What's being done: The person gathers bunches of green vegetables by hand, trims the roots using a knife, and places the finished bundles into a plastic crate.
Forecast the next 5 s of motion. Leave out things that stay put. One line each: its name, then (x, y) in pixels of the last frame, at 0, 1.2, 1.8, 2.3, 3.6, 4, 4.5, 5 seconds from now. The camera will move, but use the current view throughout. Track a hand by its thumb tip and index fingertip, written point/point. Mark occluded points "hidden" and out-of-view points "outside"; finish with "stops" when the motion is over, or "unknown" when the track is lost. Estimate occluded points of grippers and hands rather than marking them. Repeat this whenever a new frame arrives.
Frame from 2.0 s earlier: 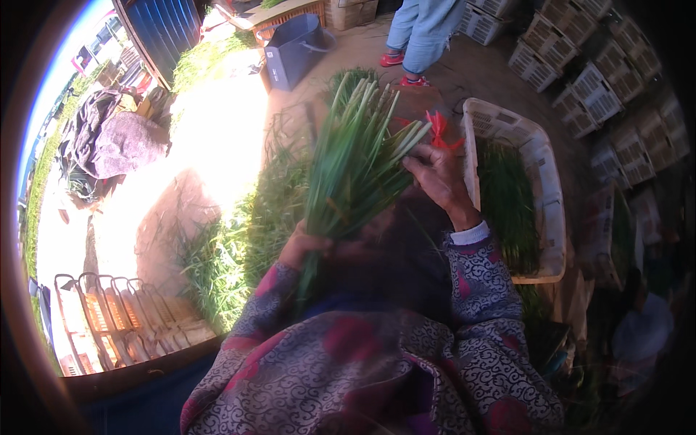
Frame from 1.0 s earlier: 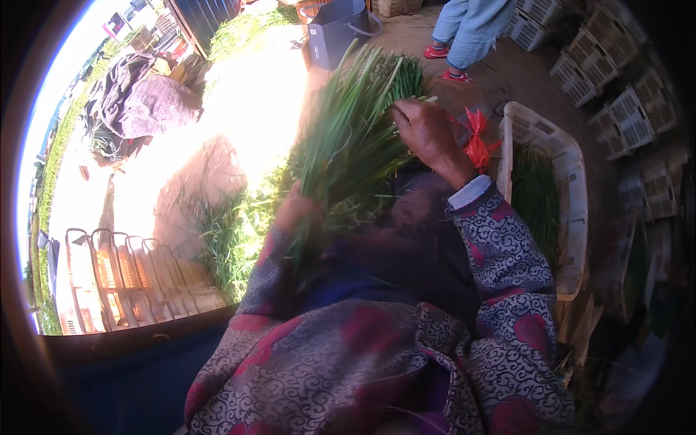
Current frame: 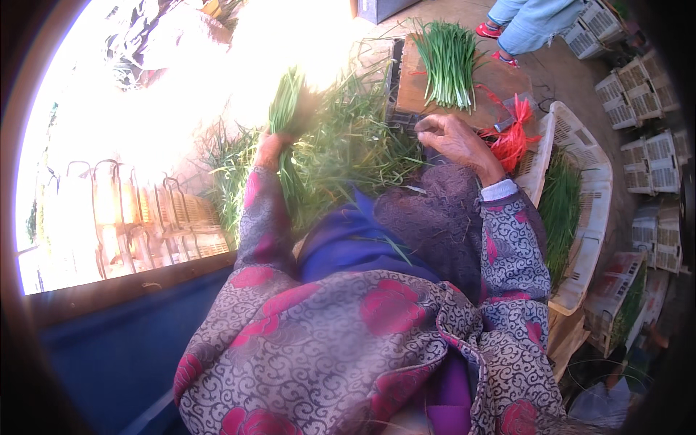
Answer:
large bunch of green chives: (284, 122) (358, 92) (344, 116) (343, 128) (329, 139) (324, 139) (322, 132) (328, 139)
small bunch of green chive stalks: hidden hidden hidden hidden (404, 131) (399, 130) (423, 120) (401, 131)
left hand: (294, 133)/(292, 127) (357, 156)/(342, 117) (356, 151)/(366, 136) (348, 161)/(359, 144) (334, 173)/(352, 154) (336, 164)/(351, 146) (335, 158)/(337, 136) (339, 166)/(351, 144)
right hand: (422, 133)/(421, 129) (353, 103)/(345, 100) (348, 128)/(347, 109) (385, 91)/(383, 87) (378, 90)/(379, 91) (366, 105)/(369, 106) (409, 91)/(412, 92) (379, 102)/(383, 102)

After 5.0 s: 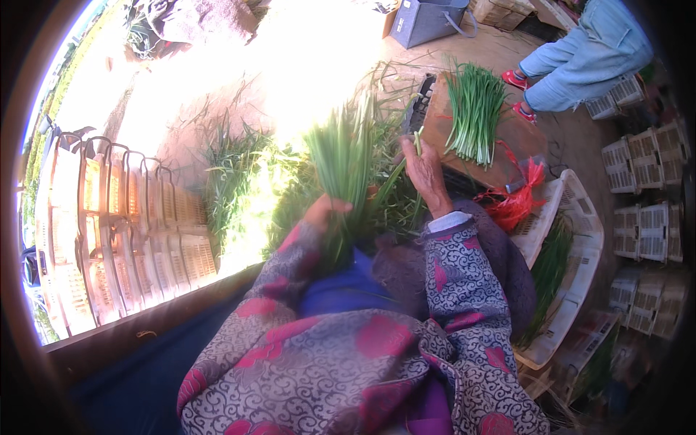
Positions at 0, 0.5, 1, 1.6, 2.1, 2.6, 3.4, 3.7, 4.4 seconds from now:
large bunch of green chives: (344, 174) (349, 169) (334, 168) (333, 170) (283, 157) (344, 160) (315, 158) (321, 156) (333, 158)
small bunch of green chive stalks: (419, 179) (412, 176) (436, 178) (417, 180) (410, 170) (415, 189) (423, 189) (422, 187) (415, 192)
left hand: (350, 206)/(366, 183) (353, 202)/(363, 178) (347, 198)/(347, 181) (344, 205)/(347, 176) (298, 179)/(300, 167) (359, 192)/(360, 170) (337, 184)/(335, 172) (339, 184)/(338, 173) (349, 190)/(349, 175)
right hand: (405, 145)/(406, 144) (387, 144)/(393, 141) (419, 157)/(429, 159) (401, 137)/(406, 147) (422, 142)/(428, 144) (384, 163)/(385, 159) (405, 169)/(403, 175) (390, 168)/(397, 164) (386, 160)/(388, 161)

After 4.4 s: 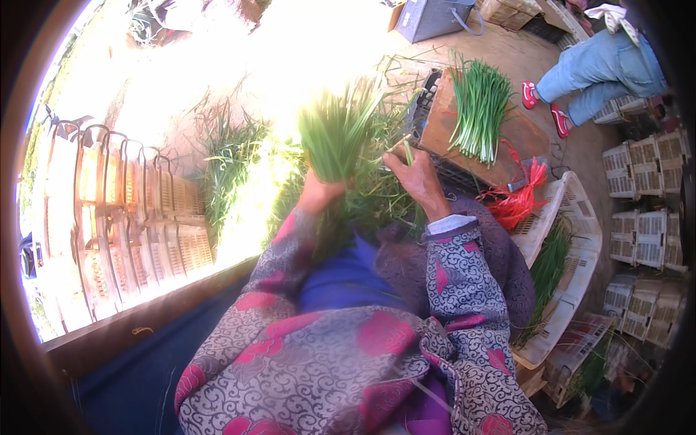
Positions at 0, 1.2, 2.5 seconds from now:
large bunch of green chives: (335, 150) (333, 165) (332, 160)
small bunch of green chive stalks: (418, 187) (428, 177) (416, 177)
left hand: (351, 183)/(351, 167) (335, 192)/(352, 169) (345, 189)/(348, 167)
right hand: (389, 154)/(391, 154) (416, 147)/(417, 143) (399, 143)/(404, 145)

